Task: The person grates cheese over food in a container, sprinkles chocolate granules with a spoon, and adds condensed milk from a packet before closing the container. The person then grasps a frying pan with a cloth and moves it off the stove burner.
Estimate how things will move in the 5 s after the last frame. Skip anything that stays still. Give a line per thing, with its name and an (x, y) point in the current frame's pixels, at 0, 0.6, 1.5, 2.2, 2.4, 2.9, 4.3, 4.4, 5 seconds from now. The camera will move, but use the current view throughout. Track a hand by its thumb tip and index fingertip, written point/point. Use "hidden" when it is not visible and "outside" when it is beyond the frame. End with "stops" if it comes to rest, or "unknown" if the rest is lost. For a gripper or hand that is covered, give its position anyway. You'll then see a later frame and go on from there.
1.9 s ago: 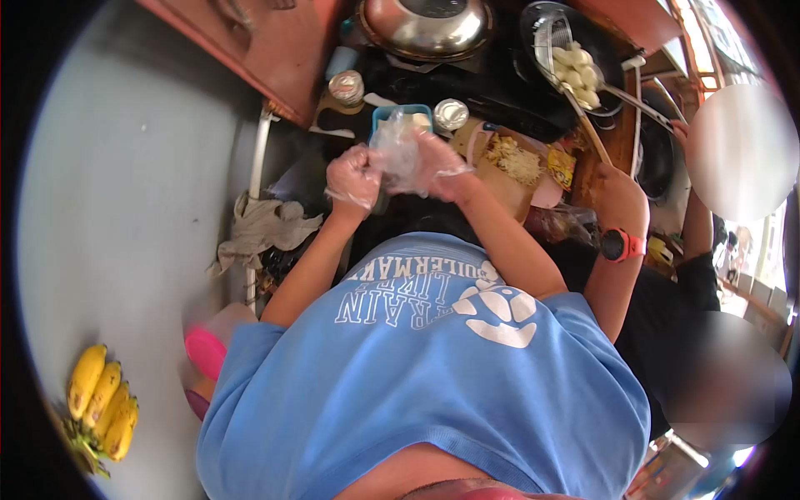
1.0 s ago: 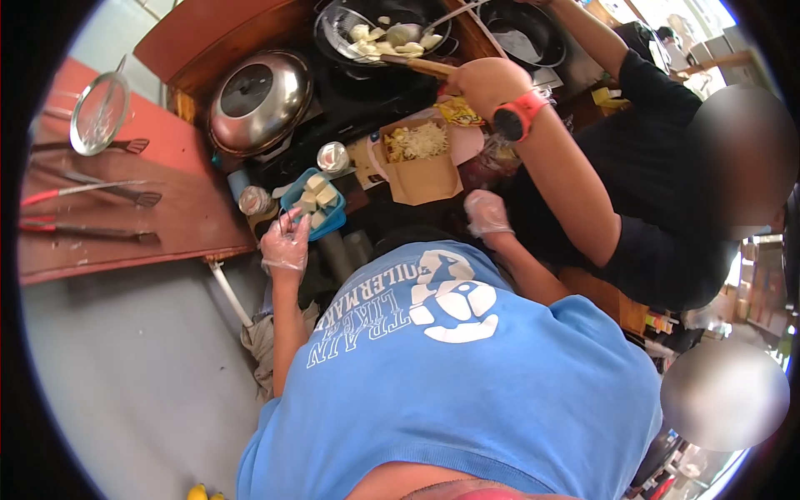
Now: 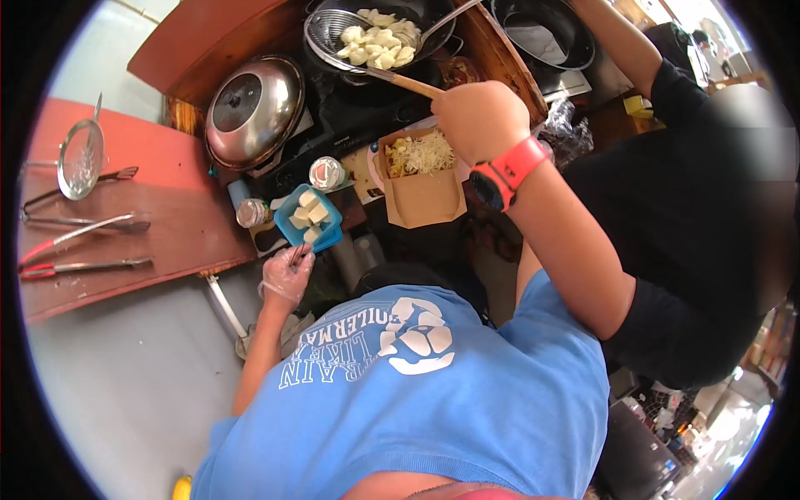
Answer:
small flat metal grater: (299, 255) (341, 241) (411, 218) (392, 181) (401, 167) (406, 159) (410, 152) (409, 155) (399, 147)
small block of cheese: hidden hidden hidden (376, 177) (389, 166) (402, 160) hidden hidden (399, 152)
left hand: (309, 258)/(306, 248) (373, 275)/(377, 253) (294, 221)/(293, 219) (384, 185)/(368, 165) (398, 179)/(384, 158) (402, 166)/(403, 139) (408, 139)/(408, 124) (407, 140)/(406, 125) (399, 159)/(401, 135)
right hand: (461, 125)/(463, 128) (404, 219)/(383, 242) (402, 212)/(394, 214) (381, 203)/(378, 201) (392, 192)/(389, 191) (399, 183)/(400, 186) (407, 180)/(412, 183) (405, 182)/(410, 184) (391, 176)/(395, 178)

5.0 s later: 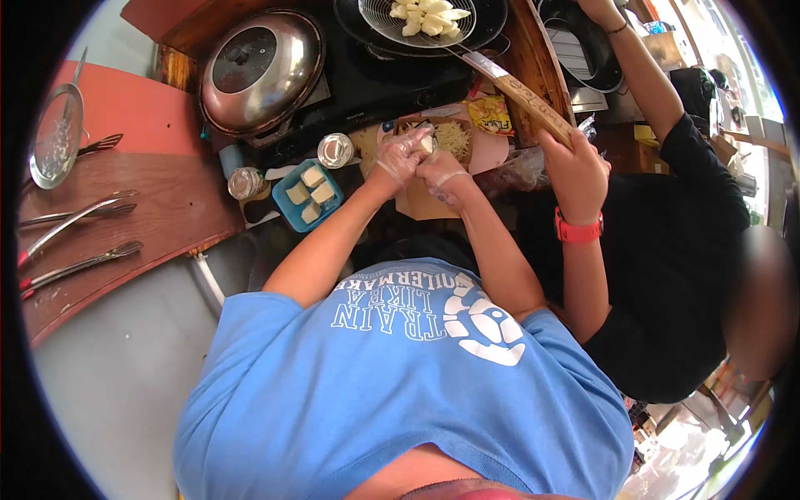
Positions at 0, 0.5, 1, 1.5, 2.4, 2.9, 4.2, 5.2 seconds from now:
small flat metal grater: (428, 141) (422, 146) (423, 150) (424, 149) (424, 148) (413, 159) (426, 145) (424, 145)
small block of cheese: (425, 145) (415, 142) (415, 139) (416, 134) (412, 125) (399, 119) hidden hidden
left hand: (423, 152)/(430, 128) (414, 149)/(421, 126) (419, 144)/(421, 121) (419, 139)/(423, 115) (425, 128)/(415, 112) (411, 120)/(398, 111) (424, 139)/(426, 122) (425, 128)/(423, 118)
right hand: (414, 170)/(418, 173) (410, 181)/(417, 188) (412, 181)/(418, 190) (413, 181)/(418, 188) (411, 177)/(417, 184) (408, 191)/(409, 193) (418, 172)/(418, 174) (418, 180)/(418, 182)

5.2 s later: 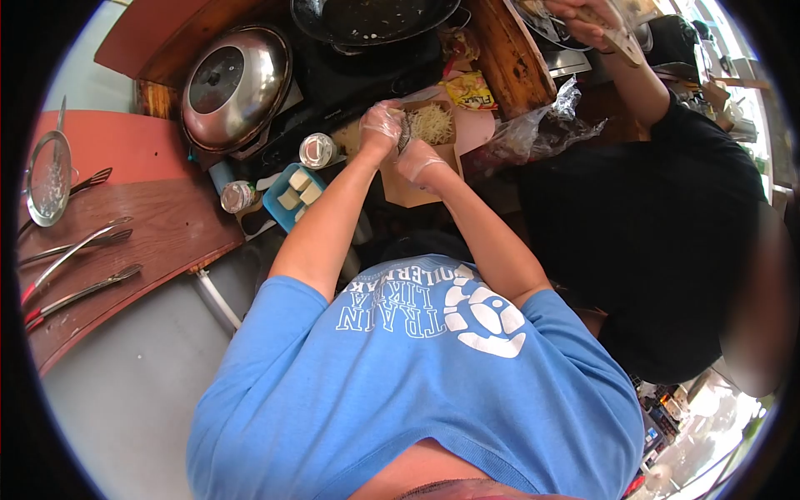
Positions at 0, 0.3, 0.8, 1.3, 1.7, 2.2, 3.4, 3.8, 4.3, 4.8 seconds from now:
small flat metal grater: (404, 131) (403, 130) (403, 133) (422, 134) (413, 143) (418, 141) (419, 144) (403, 145) (377, 148) (33, 243)
small block of cheese: hidden hidden (370, 100) (416, 105) (386, 111) (394, 118) hidden hidden hidden hidden
left hand: (401, 114)/(398, 104) (400, 107)/(394, 100) (363, 102)/(363, 92) (420, 108)/(416, 96) (394, 116)/(388, 104) (400, 118)/(394, 107) (348, 186)/(349, 159) (410, 155)/(421, 120) (349, 157)/(357, 137) (36, 264)/(43, 255)
right hand: (403, 167)/(404, 169) (405, 166)/(406, 171) (431, 157)/(432, 152) (445, 144)/(446, 143) (440, 152)/(440, 151) (445, 151)/(446, 147) (453, 152)/(456, 146) (452, 148)/(454, 141) (427, 142)/(392, 174) (408, 171)/(373, 204)

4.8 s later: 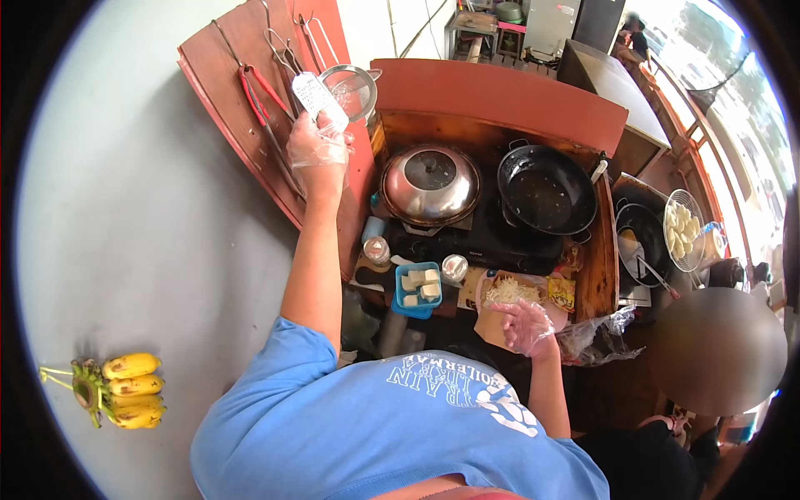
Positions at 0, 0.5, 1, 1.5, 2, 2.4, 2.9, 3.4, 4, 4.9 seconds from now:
small flat metal grater: (319, 100) (329, 115) (320, 122) stops
left hand: (329, 113)/(332, 118) (339, 127)/(342, 134) (386, 229)/(386, 220) (441, 270)/(445, 263) (459, 278)/(463, 272) (455, 271)/(457, 265) (440, 267)/(443, 261) (431, 268)/(434, 262) (438, 269)/(441, 265) (450, 269)/(454, 265)
right hand: (524, 299)/(494, 307) (518, 309)/(493, 316) (516, 329)/(505, 332) (520, 352)/(510, 356) (521, 355)/(513, 359) (519, 352)/(508, 359) (514, 348)/(507, 342) (511, 351)/(507, 351) (525, 379)/(525, 361) (555, 359)/(552, 360)

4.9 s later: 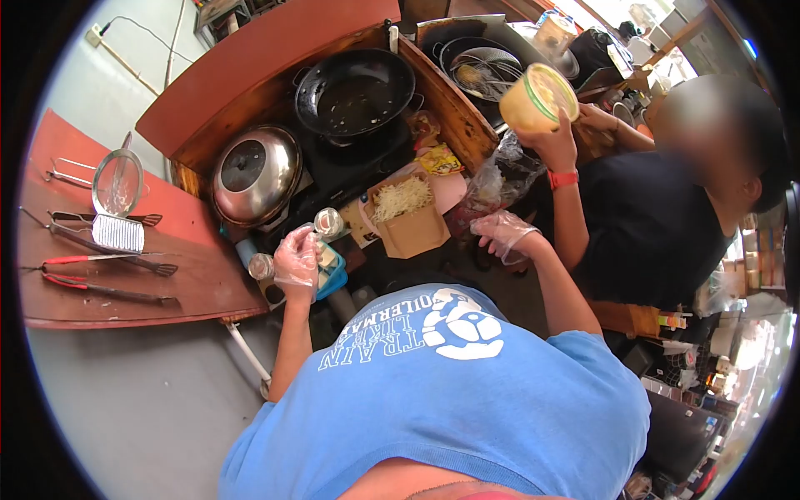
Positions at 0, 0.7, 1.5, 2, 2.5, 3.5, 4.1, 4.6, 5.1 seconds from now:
left hand: (311, 237)/(312, 230) (307, 237)/(306, 229) (313, 229)/(314, 222) (330, 218)/(331, 213) (318, 232)/(318, 226) (303, 233)/(303, 226) (302, 235)/(301, 227) (304, 238)/(303, 231) (300, 245)/(299, 236)
right hand: (473, 228)/(474, 229) (472, 247)/(470, 243) (475, 244)/(477, 240) (477, 251)/(478, 247) (457, 236)/(461, 230) (452, 239)/(455, 235) (468, 243)/(466, 238) (460, 233)/(462, 223) (446, 236)/(450, 228)

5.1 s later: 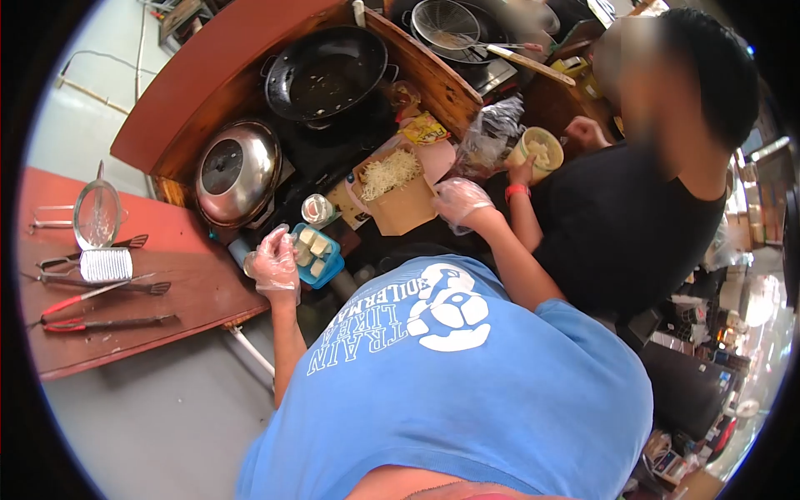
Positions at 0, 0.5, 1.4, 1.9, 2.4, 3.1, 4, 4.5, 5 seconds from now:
small round white-rimmed sieve: (612, 72) (612, 72) (612, 72) (612, 72) (612, 72) (609, 72) (420, 227) (372, 406) (372, 394)
left hand: (287, 238)/(285, 230) (292, 232)/(291, 225) (454, 144)/(454, 138) (523, 112)/(520, 109) (589, 112)/(590, 110) (601, 85)/(594, 79) (402, 250)/(385, 235) (385, 402)/(384, 398) (397, 379)/(392, 381)
right hand: (438, 207)/(442, 198) (543, 154)/(544, 154) (637, 90)/(644, 98) (645, 94)/(640, 103) (630, 77)/(642, 94) (628, 77)/(649, 90) (435, 185)/(417, 184) (409, 305)/(390, 298) (386, 283)/(370, 273)

